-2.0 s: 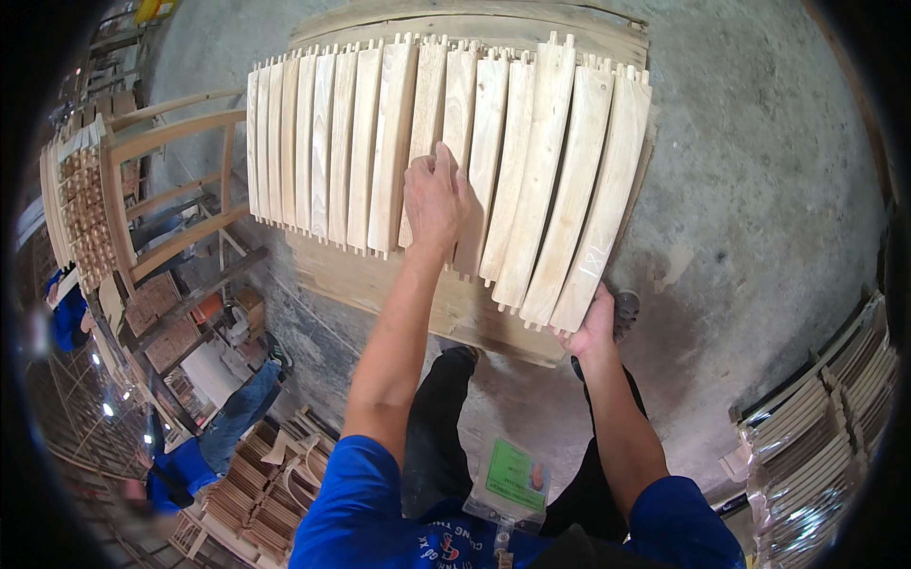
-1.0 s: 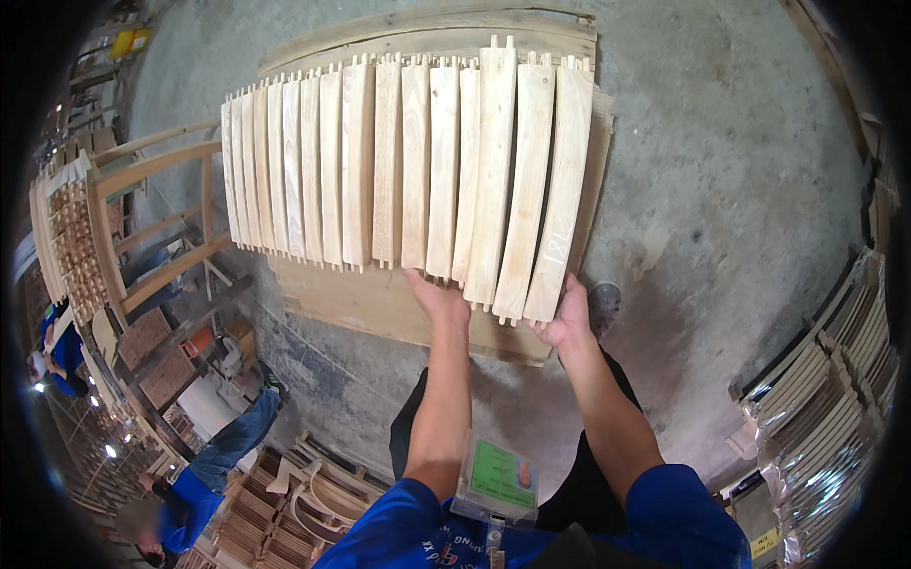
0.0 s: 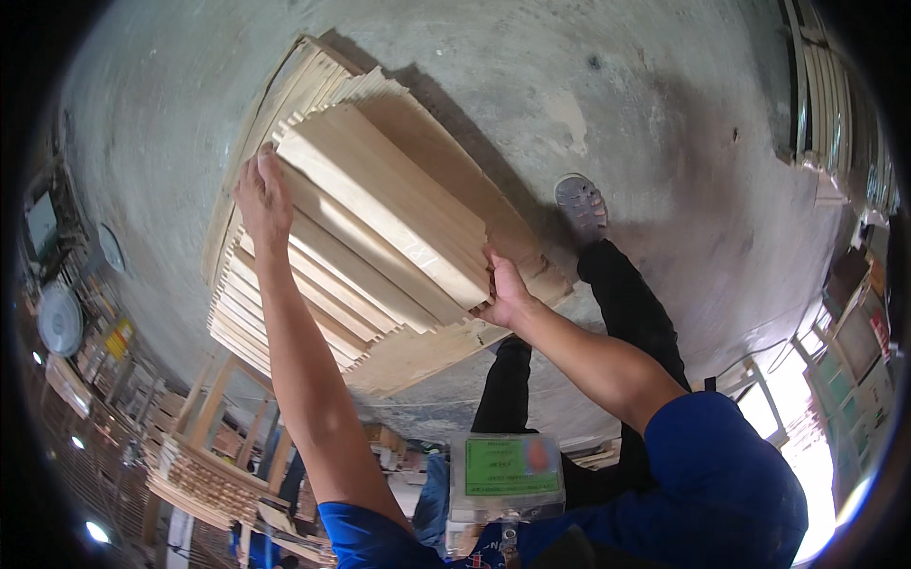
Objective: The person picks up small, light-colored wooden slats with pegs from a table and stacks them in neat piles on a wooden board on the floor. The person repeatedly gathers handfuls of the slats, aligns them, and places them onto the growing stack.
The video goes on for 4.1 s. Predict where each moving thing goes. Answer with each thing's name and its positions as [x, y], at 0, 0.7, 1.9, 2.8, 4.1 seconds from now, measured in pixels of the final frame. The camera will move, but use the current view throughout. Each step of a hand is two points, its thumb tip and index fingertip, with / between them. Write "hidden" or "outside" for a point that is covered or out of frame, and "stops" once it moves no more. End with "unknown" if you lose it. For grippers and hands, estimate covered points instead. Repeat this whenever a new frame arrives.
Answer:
bundle of pale curved pegged slats: hidden hidden [200, 523] [200, 523] [188, 484]
left hand: [263, 150]/[269, 143] [357, 255]/[334, 263] [455, 523]/[466, 506] [384, 536]/[391, 538] [192, 497]/[199, 483]
right hand: [484, 243]/[460, 255] [485, 236]/[459, 251] [451, 500]/[458, 476] [443, 517]/[451, 499] [206, 511]/[211, 500]

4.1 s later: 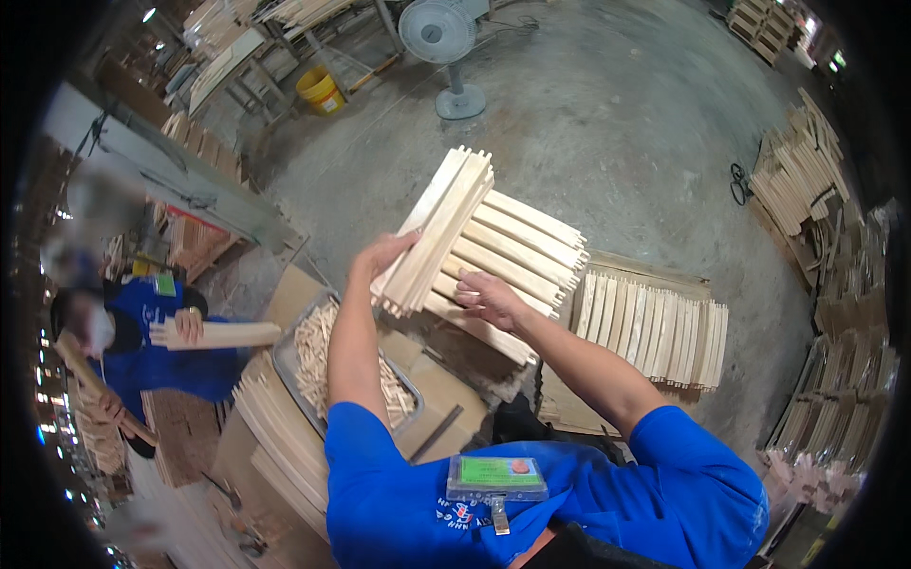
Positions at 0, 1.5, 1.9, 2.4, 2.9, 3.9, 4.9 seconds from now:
bundle of pale curved pegged slats: [434, 230] [626, 348] [672, 379] [685, 363] [683, 343] stops
left hand: [421, 235]/[414, 247] [626, 356]/[628, 350] [677, 382]/[678, 382] [687, 362]/[683, 363] [687, 342]/[682, 343] [689, 353]/[681, 344] [678, 337]/[660, 316]
right hand: [461, 271]/[462, 281] [631, 388]/[629, 368] [678, 414]/[675, 399] [689, 385]/[687, 375] [687, 362]/[683, 358] [691, 386]/[678, 386] [656, 463]/[660, 463]

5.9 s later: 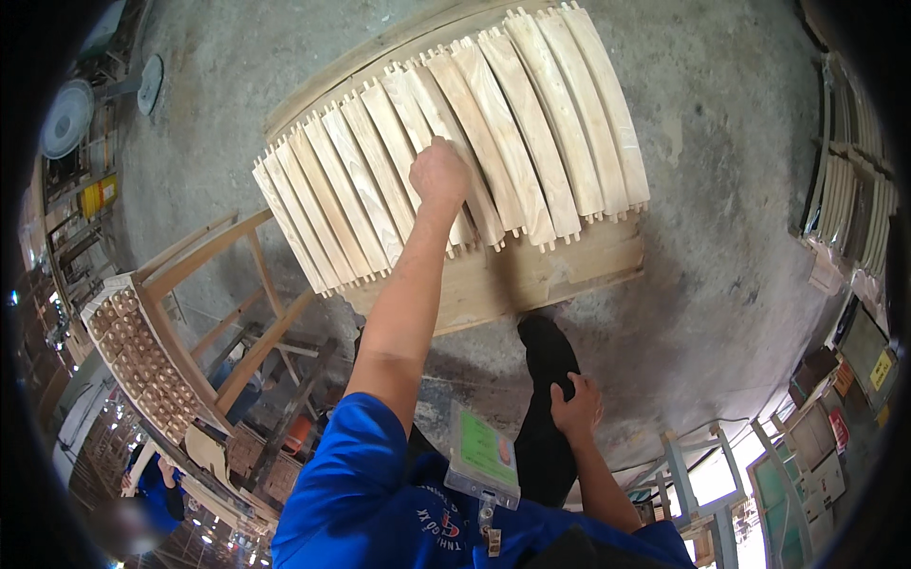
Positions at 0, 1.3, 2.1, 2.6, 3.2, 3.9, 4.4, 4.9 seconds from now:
bundle of pale curved pegged slats: [488, 142] [493, 141] [489, 142] [485, 144] [496, 131] [495, 133] [491, 130] [510, 125]
left hand: [452, 148]/[443, 150] [477, 141]/[447, 146] [469, 142]/[434, 143] [473, 161]/[425, 132] [564, 164]/[492, 141] [543, 126]/[472, 108] [533, 136]/[471, 110] [412, 348]/[393, 333]
right hand: [556, 387]/[571, 375] [553, 388]/[569, 376] [557, 388]/[571, 375] [556, 388]/[570, 376] [554, 389]/[568, 379] [577, 227]/[543, 217] [594, 224]/[556, 215] [610, 364]/[610, 364]

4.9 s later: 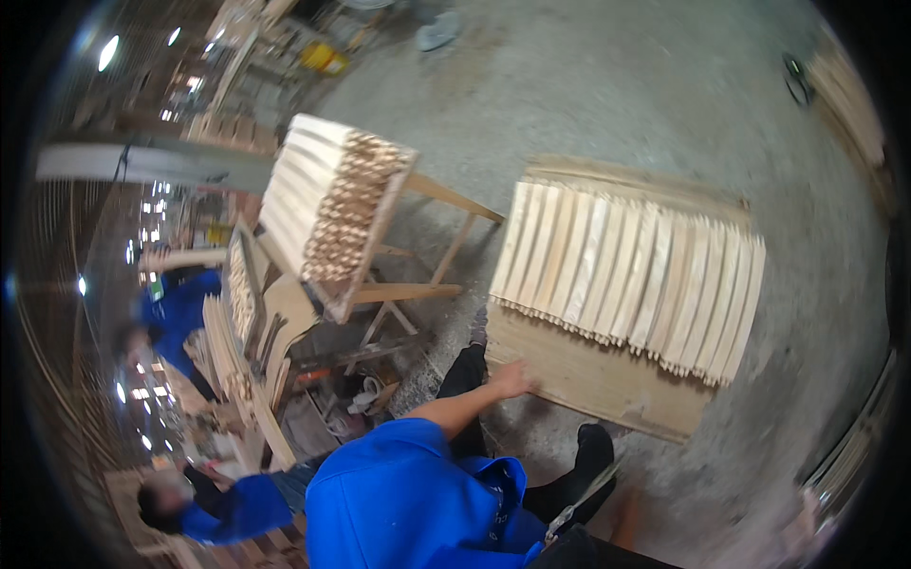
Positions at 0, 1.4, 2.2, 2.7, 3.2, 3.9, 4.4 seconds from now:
bundle of pale curved pegged slats: [289, 225] [293, 228] [297, 241] [294, 244] [307, 284] [645, 297] [642, 291]
left hand: [544, 377]/[530, 360] [310, 246]/[340, 239] [303, 262]/[334, 252] [296, 274]/[326, 262] [306, 365]/[342, 338] [619, 318]/[626, 323] [620, 314]/[623, 319]
right hand: [633, 484]/[630, 487] [340, 230]/[357, 236] [324, 262]/[354, 246] [300, 264]/[336, 244] [322, 378]/[360, 320] [640, 351]/[654, 333] [663, 356]/[650, 356]

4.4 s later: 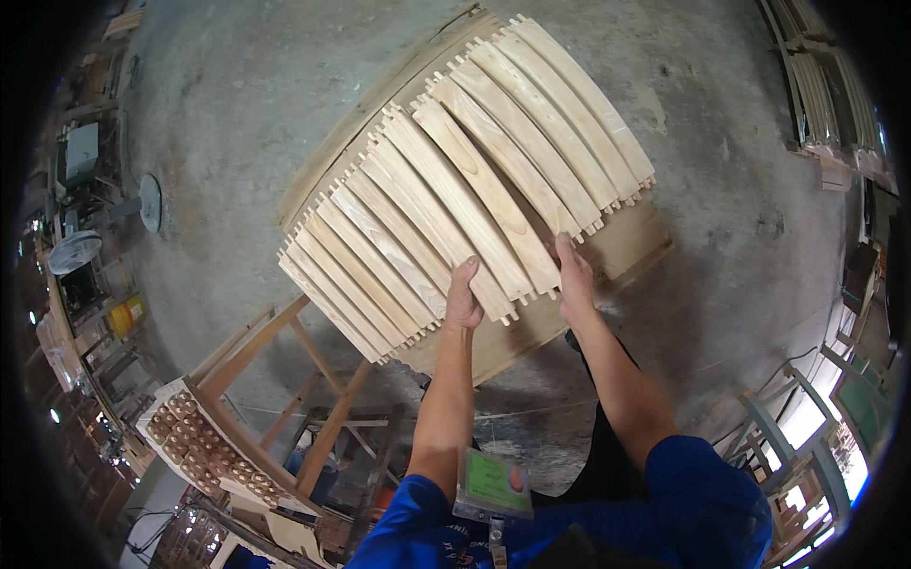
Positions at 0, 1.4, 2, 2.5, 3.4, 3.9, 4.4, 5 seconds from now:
bundle of pale curved pegged slats: hidden hidden hidden [244, 475] [270, 477] [295, 480] [406, 465] [563, 141]
left hand: [473, 255]/[486, 248] [385, 96]/[389, 105] [365, 196]/[358, 194] [314, 498]/[318, 493] [325, 496]/[329, 485] [331, 498]/[338, 474] [463, 520]/[469, 487] [606, 214]/[601, 198]
right hand: [559, 235]/[549, 243] [568, 256]/[534, 245] [580, 272]/[551, 279] [421, 415]/[429, 420] [310, 479]/[314, 462] [321, 506]/[319, 474] [470, 519]/[472, 478] [621, 202]/[608, 174]

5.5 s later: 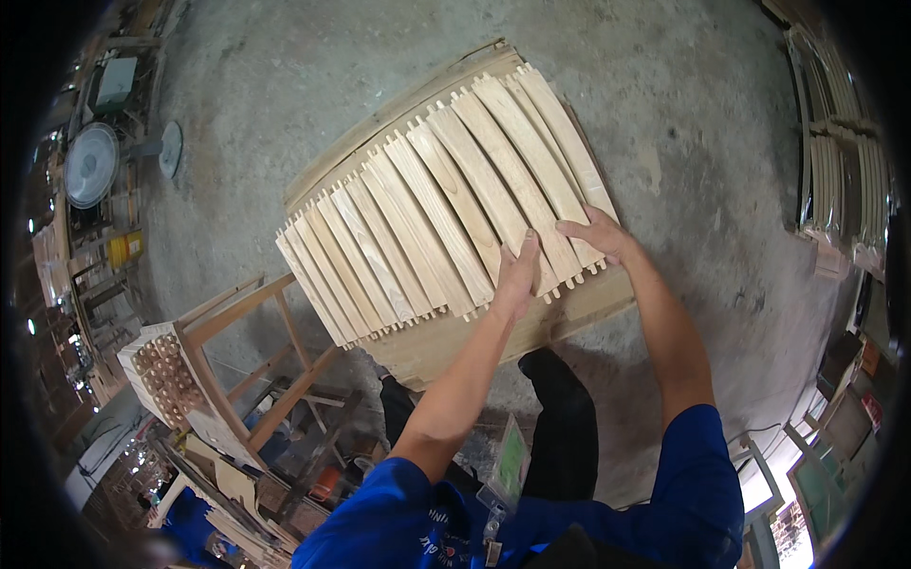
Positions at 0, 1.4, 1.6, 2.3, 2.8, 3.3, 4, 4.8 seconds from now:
bundle of pale curved pegged slats: [444, 220] [443, 214] [436, 216] [433, 219] [426, 224] [409, 219] [395, 229] [320, 299]
bundle of pale curved pegged slats: [515, 185] [512, 183] [506, 188] [510, 188] [507, 189] [510, 186] [510, 184] [347, 291]
left hand: [532, 233]/[526, 231] [446, 242]/[410, 242] [445, 242]/[409, 244] [447, 243]/[410, 244] [446, 240]/[410, 243] [451, 240]/[415, 239] [453, 238]/[420, 238] [263, 437]/[269, 424]
right hand: [555, 228]/[558, 213] [518, 213]/[546, 155] [522, 217]/[539, 159] [563, 182]/[586, 137] [642, 195]/[632, 193] [587, 260]/[566, 250] [571, 269]/[552, 268] [296, 347]/[310, 334]

